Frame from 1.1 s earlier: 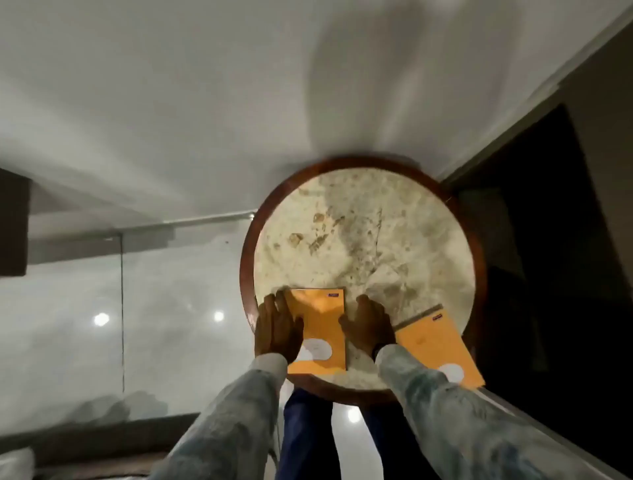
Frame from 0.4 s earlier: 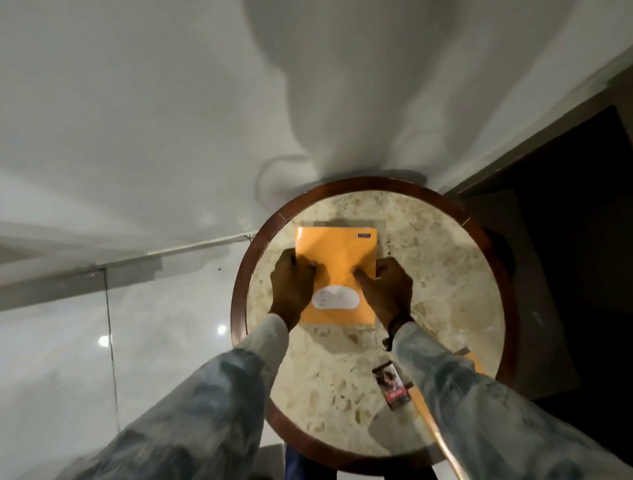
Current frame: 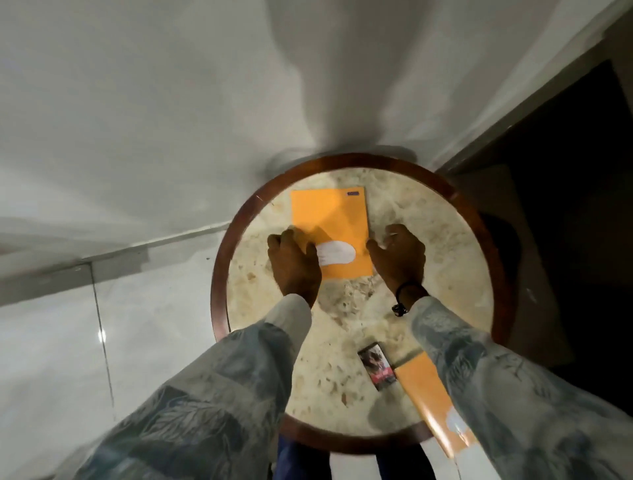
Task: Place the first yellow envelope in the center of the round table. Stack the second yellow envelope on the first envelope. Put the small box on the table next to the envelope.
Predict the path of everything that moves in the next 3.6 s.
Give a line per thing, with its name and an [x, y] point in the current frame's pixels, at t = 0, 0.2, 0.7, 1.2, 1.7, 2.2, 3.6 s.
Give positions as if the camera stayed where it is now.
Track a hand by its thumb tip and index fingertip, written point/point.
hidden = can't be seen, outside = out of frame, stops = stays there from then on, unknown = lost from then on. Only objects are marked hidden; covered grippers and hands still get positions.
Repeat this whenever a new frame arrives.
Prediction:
yellow envelope with white label: [331, 233] [331, 233] [331, 233] [331, 233] [339, 219] [348, 204] hidden
yellow envelope with white label: [437, 396] [437, 396] [474, 390] [382, 264] [330, 234] [349, 219] [332, 226]
small black and red box: [377, 366] [377, 366] [377, 366] [377, 366] [377, 366] [377, 366] [398, 224]
left hand: [311, 241]/[296, 235] [370, 337]/[366, 338] [447, 397]/[438, 399] [349, 261]/[335, 262] [311, 233]/[292, 227] [317, 228]/[304, 220] [349, 238]/[320, 202]
right hand: [366, 242]/[383, 235] [419, 319]/[437, 301] [481, 397]/[504, 377] [399, 272]/[414, 266] [358, 247]/[370, 255] [366, 223]/[377, 210] [384, 228]/[411, 203]

